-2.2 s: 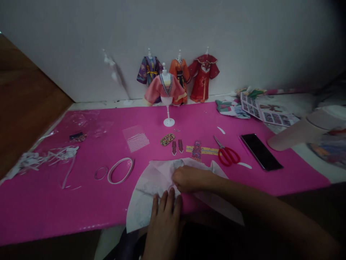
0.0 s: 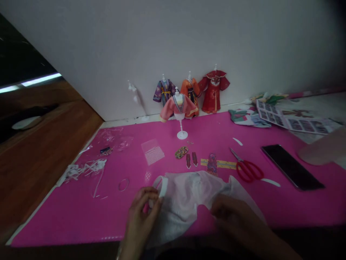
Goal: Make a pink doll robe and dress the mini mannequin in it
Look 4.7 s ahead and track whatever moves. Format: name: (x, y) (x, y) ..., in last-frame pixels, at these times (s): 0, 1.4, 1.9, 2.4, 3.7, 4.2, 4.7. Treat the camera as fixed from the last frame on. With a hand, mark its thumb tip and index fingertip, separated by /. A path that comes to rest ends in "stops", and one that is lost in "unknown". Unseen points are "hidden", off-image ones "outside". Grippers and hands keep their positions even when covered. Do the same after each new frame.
white tape roll: (158, 195) (206, 225) (209, 232) (213, 238) (213, 240) (169, 213) (160, 200)
red-handled scissors: (244, 166) (262, 193) (269, 248) (248, 246) (245, 248) (247, 235) (241, 234)
left hand: (159, 197)/(159, 204) (207, 230)/(202, 208) (210, 241)/(208, 216) (215, 250)/(212, 222) (218, 255)/(216, 224) (174, 213)/(177, 195) unknown
right hand: (215, 220)/(211, 217) (268, 200)/(251, 178) outside/(254, 253) outside/(244, 256) outside (261, 256)/(250, 243) (254, 249)/(239, 229)

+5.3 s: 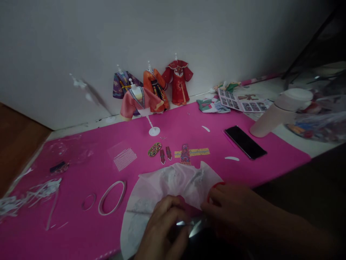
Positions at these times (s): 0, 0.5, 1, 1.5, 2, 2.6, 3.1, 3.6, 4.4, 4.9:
red-handled scissors: (208, 215) (210, 215) (210, 213) (209, 214) (210, 214) (210, 213) (223, 151) (217, 150) stops
left hand: (184, 224)/(190, 225) (186, 221)/(190, 226) (185, 222)/(194, 222) (186, 223)/(194, 223) (185, 222)/(193, 225) (181, 216)/(181, 225) unknown
right hand: (214, 217)/(210, 215) (213, 214)/(211, 213) (212, 211)/(213, 214) (211, 212)/(212, 214) (211, 211)/(212, 213) (215, 213)/(211, 209) (220, 152)/(226, 151) (217, 152)/(217, 147) (194, 222)/(195, 228) (199, 196)/(191, 197)

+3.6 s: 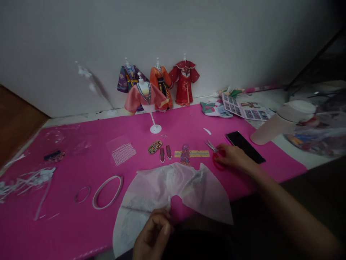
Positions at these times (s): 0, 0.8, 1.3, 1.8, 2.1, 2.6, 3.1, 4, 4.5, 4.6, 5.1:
pale pink skirt fabric: (174, 182) (174, 182) (171, 183) (167, 180) (164, 181) stops
right hand: (217, 155)/(217, 150) (191, 223)/(192, 230) (197, 197)/(189, 198) (189, 195)/(176, 186) (183, 186)/(181, 188) (179, 186)/(180, 191) stops

